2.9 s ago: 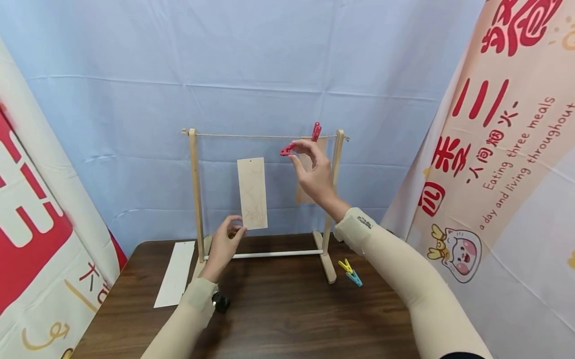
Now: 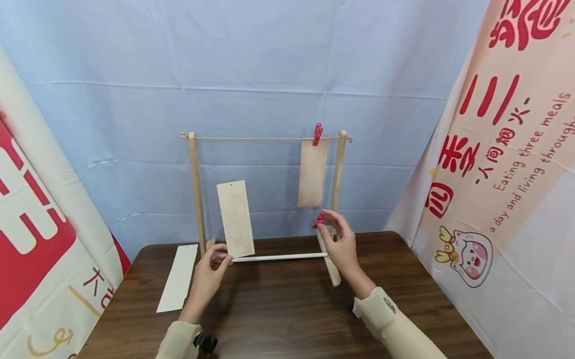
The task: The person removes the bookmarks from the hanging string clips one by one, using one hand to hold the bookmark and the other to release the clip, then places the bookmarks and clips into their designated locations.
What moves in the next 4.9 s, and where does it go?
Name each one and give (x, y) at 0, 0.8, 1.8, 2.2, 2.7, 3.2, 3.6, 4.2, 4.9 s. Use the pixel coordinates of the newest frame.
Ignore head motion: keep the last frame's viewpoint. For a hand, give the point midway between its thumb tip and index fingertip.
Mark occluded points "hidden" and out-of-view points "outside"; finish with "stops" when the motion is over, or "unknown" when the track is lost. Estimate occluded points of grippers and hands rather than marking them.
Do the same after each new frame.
pale wooden bookmark: (235, 219) (231, 230) (214, 238) (207, 242) (195, 248) (180, 251) (175, 256) (170, 264) (170, 273)
red plastic clip: (319, 219) (328, 232) (349, 241) (351, 248) (357, 255) (362, 262) (364, 267) (367, 273) (373, 283)
left hand: (237, 252) (229, 262) (213, 272) (206, 276) (193, 282) (178, 287) (169, 291) (163, 297) (161, 301)
right hand: (327, 218) (336, 228) (353, 242) (356, 249) (360, 255) (366, 261) (367, 267) (370, 271) (373, 282)

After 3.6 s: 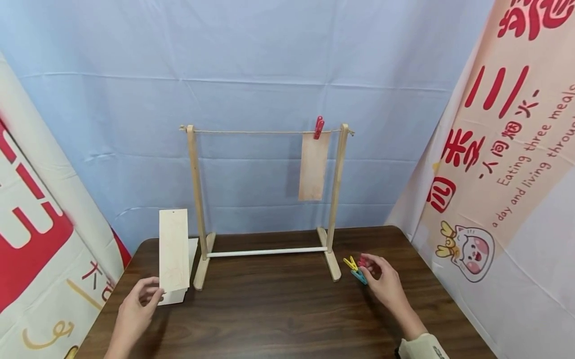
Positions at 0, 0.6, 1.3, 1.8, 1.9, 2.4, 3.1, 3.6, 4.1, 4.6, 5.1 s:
pale wooden bookmark: (174, 250) (170, 258) (171, 265) (171, 269) (171, 269) (172, 276) (176, 278) stops
red plastic clip: (364, 262) (367, 268) (373, 278) (369, 282) stops
left hand: (169, 285) (164, 291) (161, 294) (160, 298) (161, 298) (161, 301) (163, 303) stops
right hand: (367, 262) (370, 266) (373, 277) stops

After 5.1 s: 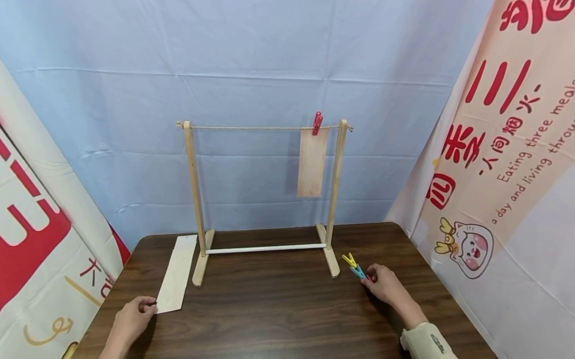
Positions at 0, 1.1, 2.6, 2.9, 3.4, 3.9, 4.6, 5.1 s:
left hand: (161, 304) (167, 285) (193, 270) (198, 268) (209, 261) (222, 255) (234, 245) (242, 240)
right hand: (371, 276) (370, 263) (362, 250) (359, 247) (355, 243) (350, 241) (343, 231) (340, 224)

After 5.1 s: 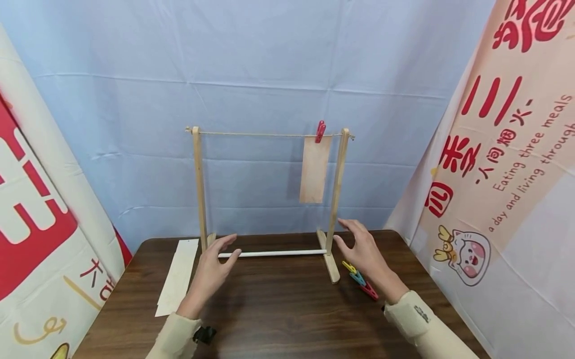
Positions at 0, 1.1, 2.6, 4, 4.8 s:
left hand: (245, 243) (264, 234) (284, 213) (299, 203) (307, 201)
right hand: (342, 229) (337, 213) (334, 187) (336, 157) (337, 139)

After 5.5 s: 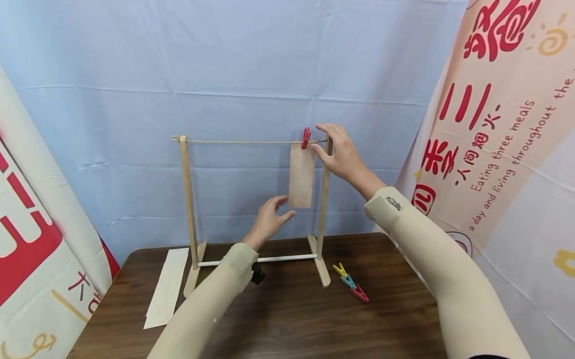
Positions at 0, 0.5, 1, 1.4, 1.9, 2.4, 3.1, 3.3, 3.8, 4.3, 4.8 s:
pinkish wooden bookmark: (302, 176) (302, 176) (302, 177) (302, 178) (301, 179) (301, 181) (300, 184) (298, 186) (287, 195) (279, 200) (272, 203)
left hand: (299, 205) (300, 205) (299, 207) (299, 209) (299, 209) (297, 210) (295, 214) (293, 216) (286, 225) (279, 230) (273, 236)

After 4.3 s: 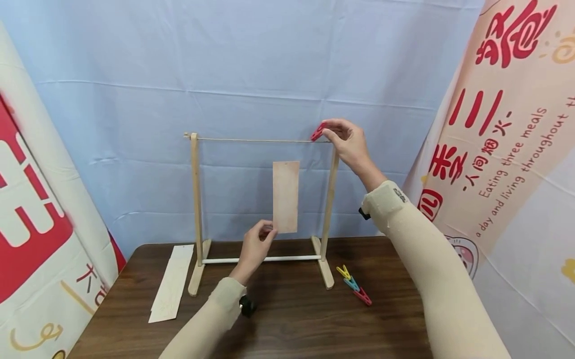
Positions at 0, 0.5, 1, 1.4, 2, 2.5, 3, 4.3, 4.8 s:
pinkish wooden bookmark: (286, 197) (279, 200) (272, 203) (267, 207) (258, 211) (252, 215) (247, 219) (235, 227) (226, 231)
red plastic clip: (318, 133) (320, 129) (327, 137) (330, 151) (333, 166) (331, 178) (328, 188) (335, 214) (340, 222)
left hand: (284, 228) (278, 233) (272, 234) (265, 238) (258, 242) (252, 247) (248, 251) (236, 259) (227, 262)
right hand: (329, 127) (332, 126) (339, 134) (341, 147) (343, 163) (340, 175) (335, 186) (341, 212) (346, 219)

